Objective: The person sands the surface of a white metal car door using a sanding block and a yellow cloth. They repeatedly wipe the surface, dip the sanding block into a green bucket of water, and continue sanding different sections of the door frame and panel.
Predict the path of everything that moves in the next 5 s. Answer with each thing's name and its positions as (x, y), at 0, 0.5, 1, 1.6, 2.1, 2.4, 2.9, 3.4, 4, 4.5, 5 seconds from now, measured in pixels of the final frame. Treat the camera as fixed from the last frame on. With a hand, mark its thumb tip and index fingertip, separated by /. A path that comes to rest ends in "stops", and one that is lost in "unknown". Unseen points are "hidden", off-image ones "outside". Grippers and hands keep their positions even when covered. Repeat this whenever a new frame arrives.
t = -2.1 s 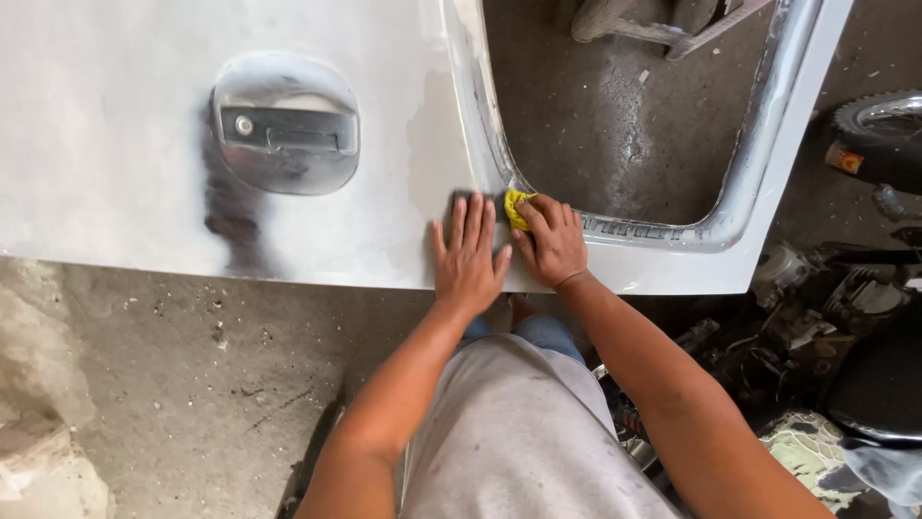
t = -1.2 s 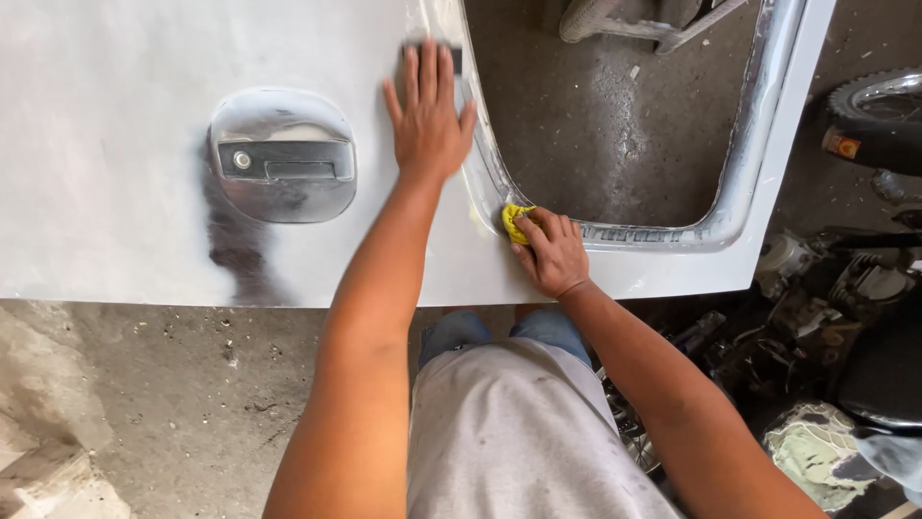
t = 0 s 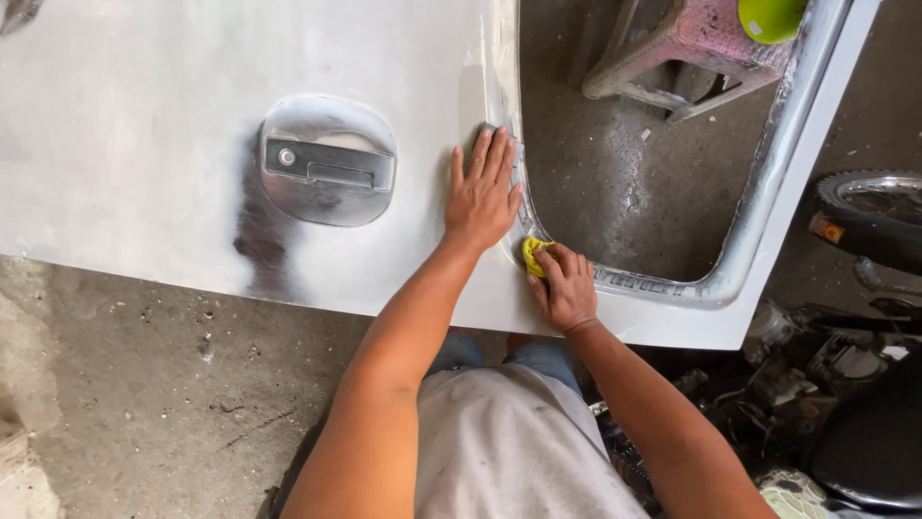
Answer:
small dark sanding block: (497, 140) (506, 191) (494, 131) (494, 136) (489, 115) (495, 177) (495, 219) (499, 241) (502, 266) (500, 262) (497, 246)
yellow and grey cloth: (536, 255) (538, 257) (536, 258) (541, 261) (537, 257) (537, 255) (536, 256) (536, 257) (557, 273) (564, 282) (569, 288)
left hand: (522, 190)/(511, 145) (495, 213)/(513, 194) (486, 169)/(502, 151) (510, 206)/(505, 154) (509, 187)/(505, 127) (499, 238)/(508, 191) (497, 285)/(511, 233) (512, 319)/(512, 252) (520, 325)/(512, 262) (523, 313)/(510, 255) (521, 295)/(506, 242)
right hand: (533, 278)/(539, 252) (533, 280)/(541, 254) (531, 282)/(539, 257) (535, 280)/(543, 255) (531, 277)/(542, 253) (530, 278)/(542, 253) (531, 278)/(541, 253) (531, 278)/(540, 254) (551, 295)/(559, 271) (561, 306)/(566, 280) (565, 311)/(569, 284)

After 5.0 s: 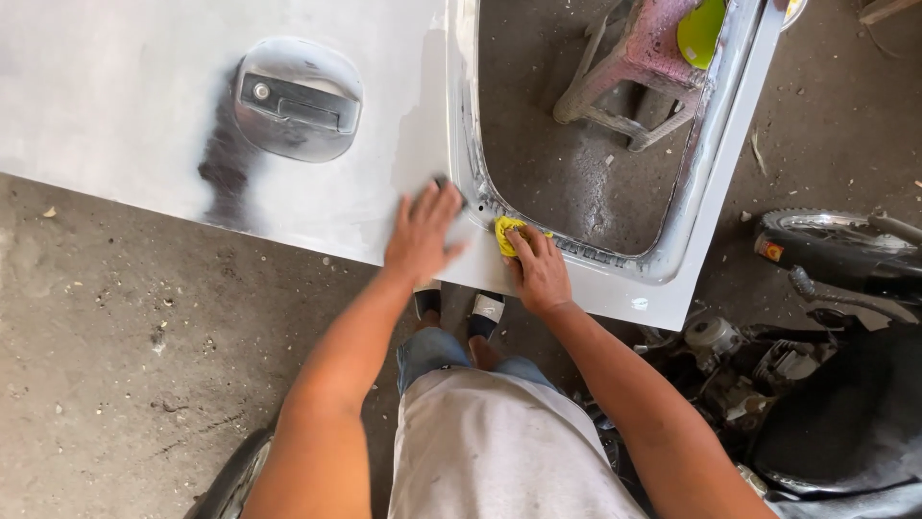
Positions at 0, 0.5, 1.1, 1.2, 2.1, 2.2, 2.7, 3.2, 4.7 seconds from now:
small dark sanding block: (445, 193) (447, 198) (440, 159) (443, 179) (420, 186) (460, 205) (423, 218) (359, 246) (488, 262)
yellow and grey cloth: (510, 235) (513, 236) (514, 237) (517, 239) (620, 269) (626, 269) (626, 271) (613, 269) (593, 279)
left hand: (466, 242)/(454, 191) (470, 246)/(459, 197) (471, 208)/(450, 158) (478, 230)/(456, 178) (467, 229)/(438, 184) (498, 254)/(476, 204) (462, 254)/(431, 212) (400, 283)/(372, 241) (489, 311)/(496, 266)
right hand: (507, 259)/(510, 231) (509, 262)/(511, 232) (513, 265)/(514, 236) (513, 265)/(515, 237) (598, 289)/(616, 267) (609, 288)/(629, 266) (607, 284)/(628, 263) (589, 279)/(619, 264) (576, 297)/(596, 275)

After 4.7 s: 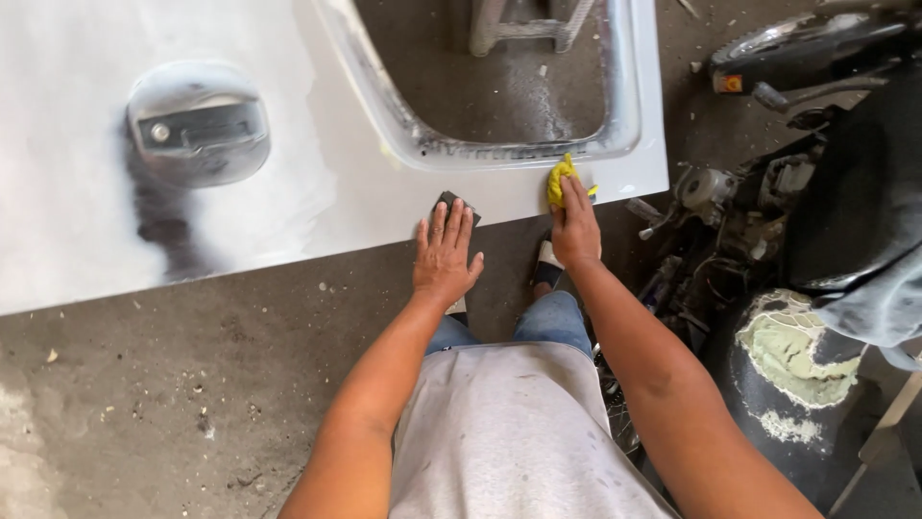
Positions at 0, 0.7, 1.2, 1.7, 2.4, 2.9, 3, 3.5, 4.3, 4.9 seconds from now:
small dark sanding block: (457, 209) (624, 166) (627, 177) (618, 132) outside outside outside outside outside outside
yellow and grey cloth: (563, 182) (666, 154) (663, 151) (652, 90) outside outside outside outside outside outside
left hand: (479, 255)/(465, 209) (618, 201)/(635, 171) (626, 196)/(632, 183) (619, 127)/(612, 129) outside outside outside outside outside outside
right hand: (555, 206)/(564, 176) (662, 175)/(671, 147) (660, 158)/(661, 146) (664, 82)/(646, 86) outside outside outside outside outside outside

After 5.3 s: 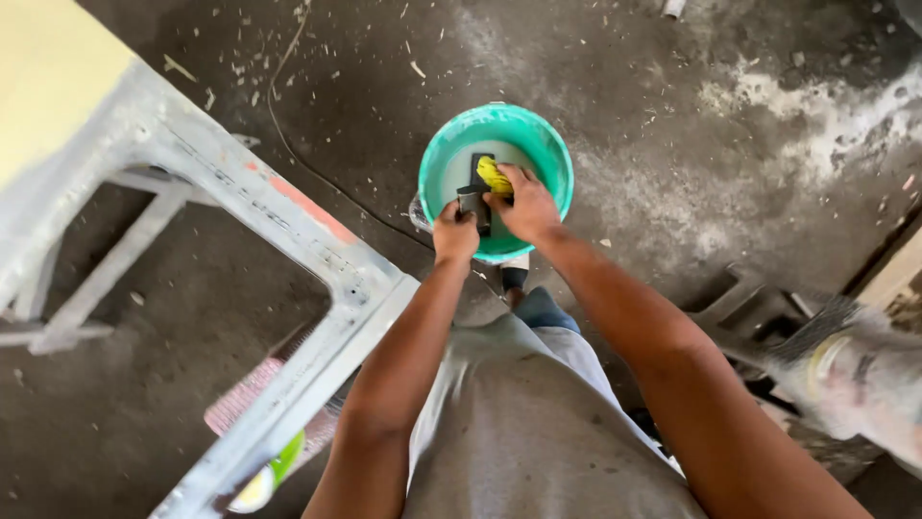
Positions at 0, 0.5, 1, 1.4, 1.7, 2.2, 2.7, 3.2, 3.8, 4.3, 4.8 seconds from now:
small dark sanding block: (468, 200) (480, 205) (479, 207) (469, 203) (468, 202) (464, 199) (484, 187) (489, 189) (461, 201) (480, 204) (479, 207)
yellow and grey cloth: (494, 176) (495, 183) (495, 188) (496, 192) (507, 202) (522, 202) (499, 166) (501, 159) (490, 163) (503, 161) (516, 205)
left hand: (468, 210)/(466, 199) (481, 213)/(476, 203) (478, 212)/(473, 203) (473, 210)/(466, 203) (473, 210)/(465, 203) (467, 204)/(464, 201) (490, 191)/(492, 180) (496, 186)/(496, 173) (465, 206)/(458, 198) (485, 208)/(478, 200) (484, 214)/(474, 207)
right hand: (486, 193)/(497, 162) (511, 208)/(501, 191) (516, 217)/(510, 207) (504, 206)/(509, 194) (521, 227)/(510, 220) (533, 215)/(527, 199) (482, 153)/(490, 152) (486, 167)/(489, 147) (493, 171)/(489, 144) (517, 175)/(491, 167) (529, 197)/(516, 197)

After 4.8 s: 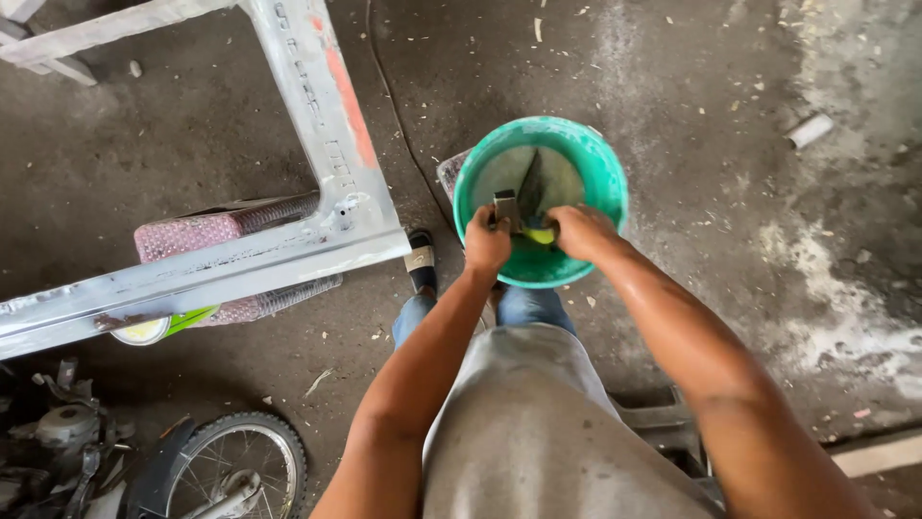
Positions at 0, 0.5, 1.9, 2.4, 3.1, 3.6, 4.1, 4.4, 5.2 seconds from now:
small dark sanding block: (506, 209) hidden (241, 269) (296, 231) (258, 266) (235, 269) (324, 265) (374, 237) (267, 264)
yellow and grey cloth: (540, 231) (559, 194) (266, 244) (341, 190) (342, 225) (286, 250) (270, 240) (306, 225) (192, 264)
left hand: (506, 218)/(501, 206) (560, 215)/(561, 201) (240, 275)/(231, 263) (292, 244)/(287, 222) (260, 282)/(263, 259) (235, 282)/(225, 263) (313, 269)/(302, 241) (339, 251)/(310, 220) (213, 285)/(197, 264)
right hand: (557, 231)/(545, 223) (557, 190)/(564, 184) (286, 270)/(256, 241) (360, 205)/(351, 172) (360, 251)/(342, 233) (284, 249)/(288, 227) (336, 267)/(327, 255) (392, 252)/(384, 244) (276, 283)/(269, 270)

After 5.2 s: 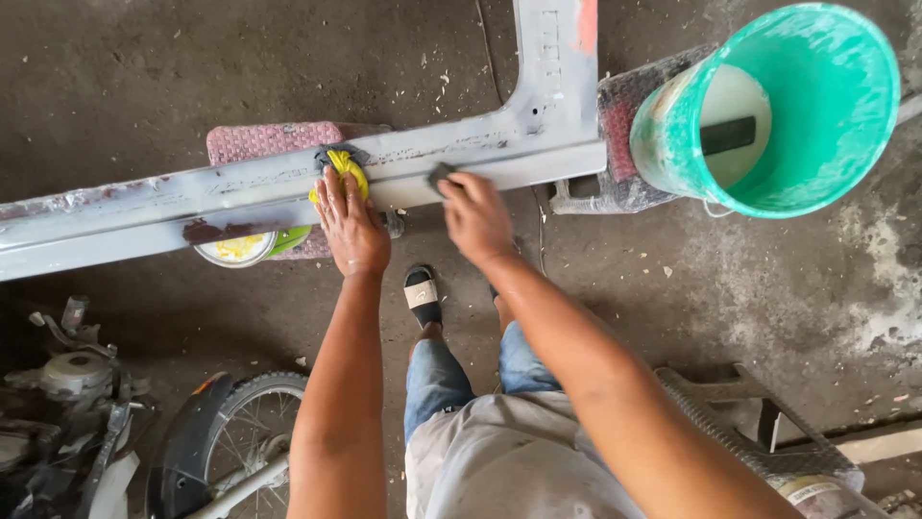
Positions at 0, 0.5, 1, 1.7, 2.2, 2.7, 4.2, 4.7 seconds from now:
small dark sanding block: (441, 179) (537, 167) (518, 169) (407, 199) (372, 198) (495, 172) (595, 141) (546, 148)
yellow and grey cloth: (341, 172) (364, 169) (369, 169) (364, 170) (314, 170) (303, 170) (368, 165) (369, 162)
left hand: (365, 201)/(345, 173) (390, 193)/(365, 167) (395, 196)/(375, 168) (384, 203)/(367, 172) (334, 203)/(315, 176) (322, 204)/(306, 175) (394, 191)/(374, 163) (395, 192)/(374, 165)
right hand: (448, 203)/(443, 185) (523, 184)/(525, 160) (511, 192)/(509, 165) (431, 221)/(415, 204) (383, 211)/(373, 200) (487, 192)/(494, 166) (576, 169)/(587, 146) (543, 177)/(548, 157)

